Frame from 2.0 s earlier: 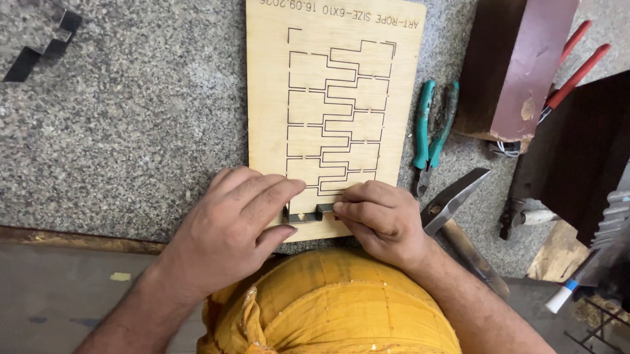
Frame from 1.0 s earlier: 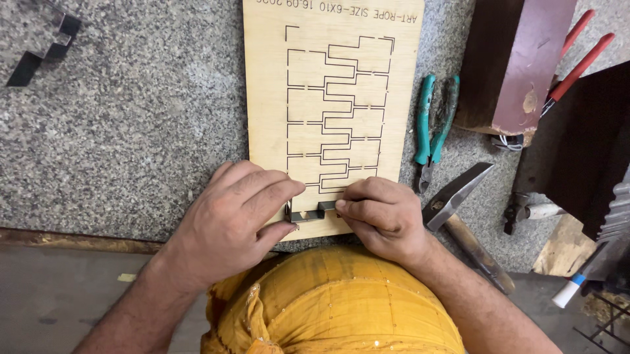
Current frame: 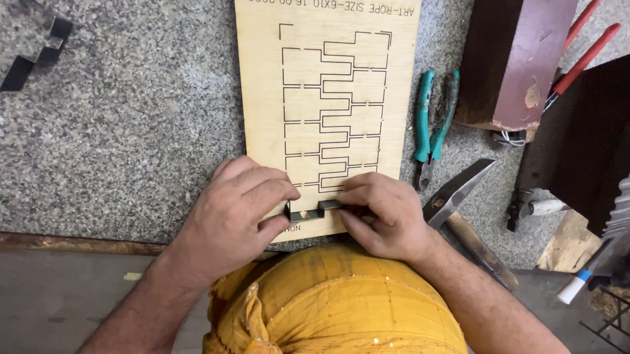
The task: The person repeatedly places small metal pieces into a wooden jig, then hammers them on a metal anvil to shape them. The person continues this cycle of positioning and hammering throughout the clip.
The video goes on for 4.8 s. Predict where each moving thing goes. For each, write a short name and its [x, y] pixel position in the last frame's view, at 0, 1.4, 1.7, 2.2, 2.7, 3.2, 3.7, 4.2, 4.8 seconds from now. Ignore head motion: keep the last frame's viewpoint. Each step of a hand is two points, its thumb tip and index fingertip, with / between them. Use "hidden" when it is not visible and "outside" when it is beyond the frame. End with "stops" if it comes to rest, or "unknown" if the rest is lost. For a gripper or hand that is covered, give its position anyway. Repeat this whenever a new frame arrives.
left hand: [288, 222]/[293, 196] [291, 235]/[297, 194] [288, 229]/[296, 200] [287, 225]/[296, 198] stops

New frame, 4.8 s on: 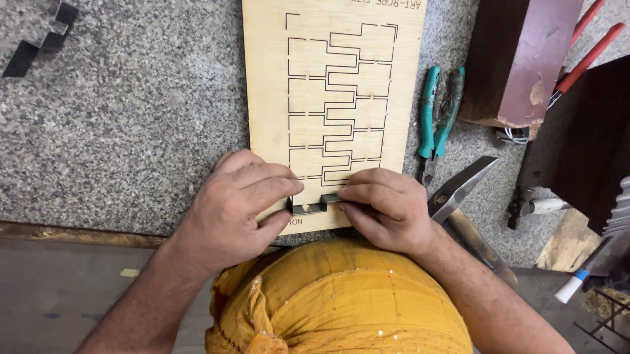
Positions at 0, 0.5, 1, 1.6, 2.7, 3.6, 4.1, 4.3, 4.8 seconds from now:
bent steel strip: [318, 205] [319, 200] [319, 201] [320, 203] [360, 237] [495, 238] [599, 237] [599, 235] [596, 232]
hammer with wooden handle: [467, 228] [467, 228] [467, 228] [467, 228] [467, 228] [456, 244] [580, 301] [576, 290] [572, 294]
left hand: [290, 218]/[298, 187] [293, 215]/[295, 185] [289, 212]/[296, 183] [290, 215]/[295, 185] [338, 254]/[356, 215] [490, 258]/[498, 231] [593, 251]/[602, 227] [595, 247]/[601, 224] [590, 247]/[606, 224]
right hand: [344, 204]/[343, 195] [344, 200]/[339, 194] [348, 202]/[345, 190] [352, 200]/[350, 186] [380, 236]/[383, 225] [480, 303]/[490, 288] [540, 341]/[559, 317] [541, 340]/[568, 313] [544, 343]/[601, 337]

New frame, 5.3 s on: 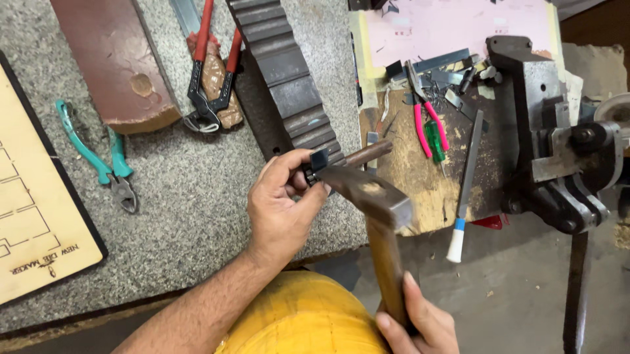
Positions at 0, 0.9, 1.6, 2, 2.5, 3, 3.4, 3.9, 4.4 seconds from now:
bent steel strip: [315, 167] outside outside outside outside outside outside outside outside
hammer with wooden handle: [384, 246] [253, 240] [256, 228] stops
left hand: [326, 185]/[314, 156] outside outside outside outside outside outside outside outside
right hand: [387, 314]/[408, 282] [290, 284]/[272, 258] outside outside outside outside outside outside outside

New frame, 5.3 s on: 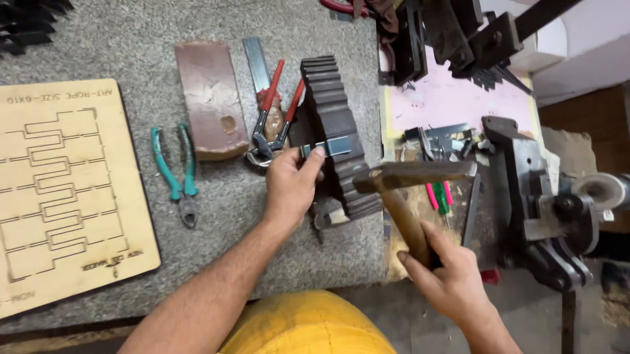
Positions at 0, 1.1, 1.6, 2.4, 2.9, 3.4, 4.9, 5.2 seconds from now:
bent steel strip: [325, 148] [317, 144] [315, 148] [56, 265] [42, 276] [45, 270] [38, 268] [48, 121]
hammer with wooden handle: [406, 221] [382, 161] [402, 188] [223, 252] stops
left hand: [319, 149]/[320, 165] [322, 143]/[320, 166] [310, 151]/[312, 165] [22, 282]/[34, 303] [13, 301]/outside [17, 294]/outside [9, 301]/outside [19, 298]/[6, 234]
right hand: [403, 255]/[419, 219] [412, 194]/[390, 152] [407, 227]/[410, 182] [154, 293]/[142, 259] [79, 265]/[69, 256] [82, 261]/[67, 254] [76, 252]/[60, 244] [81, 123]/[77, 114]

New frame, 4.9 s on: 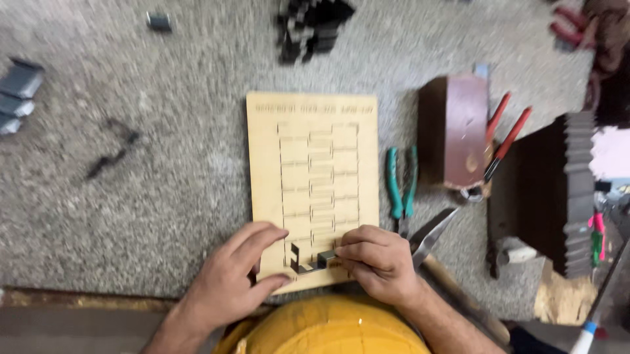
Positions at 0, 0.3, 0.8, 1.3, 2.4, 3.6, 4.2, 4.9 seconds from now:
bent steel strip: [314, 262] [322, 135] [308, 73] stops
bent steel strip: [116, 152] [116, 152] [116, 152] [187, 165] [307, 266] [307, 259] [365, 273] [438, 253]
hammer with wooden handle: [448, 285] [448, 285] [448, 285] [448, 285] [448, 285] [448, 285] [448, 285] [488, 309]
left hand: [285, 281]/[283, 227] [288, 279]/[280, 224] [260, 244]/[240, 217] [192, 195]/[185, 184] [294, 277]/[288, 243] [292, 268]/[292, 234] [344, 284]/[358, 268] [438, 269]/[433, 242]
right hand: [343, 255]/[340, 248] [350, 142]/[352, 135] [354, 99]/[360, 82] [340, 255]/[340, 246] [329, 261]/[324, 252] [330, 258]/[327, 248] [366, 286]/[367, 272] outside/[507, 332]

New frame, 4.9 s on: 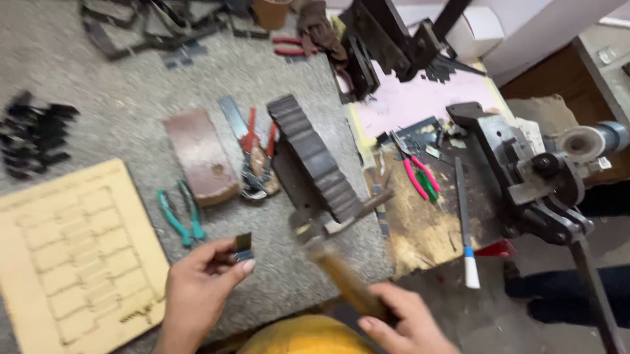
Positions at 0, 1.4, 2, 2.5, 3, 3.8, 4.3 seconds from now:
bent steel strip: [239, 250] [351, 204] [351, 203] [350, 205] [294, 209] [98, 313] [101, 311]
hammer with wooden handle: [343, 277] [414, 262] [421, 267] [407, 259] [393, 271] [276, 269] [276, 269]
left hand: [250, 265]/[241, 242] [362, 215]/[350, 199] [362, 214]/[352, 197] [360, 216]/[350, 199] [306, 220]/[293, 198] [96, 333]/[93, 321] [85, 330]/[89, 327]
right hand: [364, 320]/[369, 290] [435, 315]/[444, 278] [437, 319]/[447, 278] [428, 313]/[435, 276] [411, 320]/[420, 281] [257, 313]/[252, 287] [125, 302]/[115, 292]

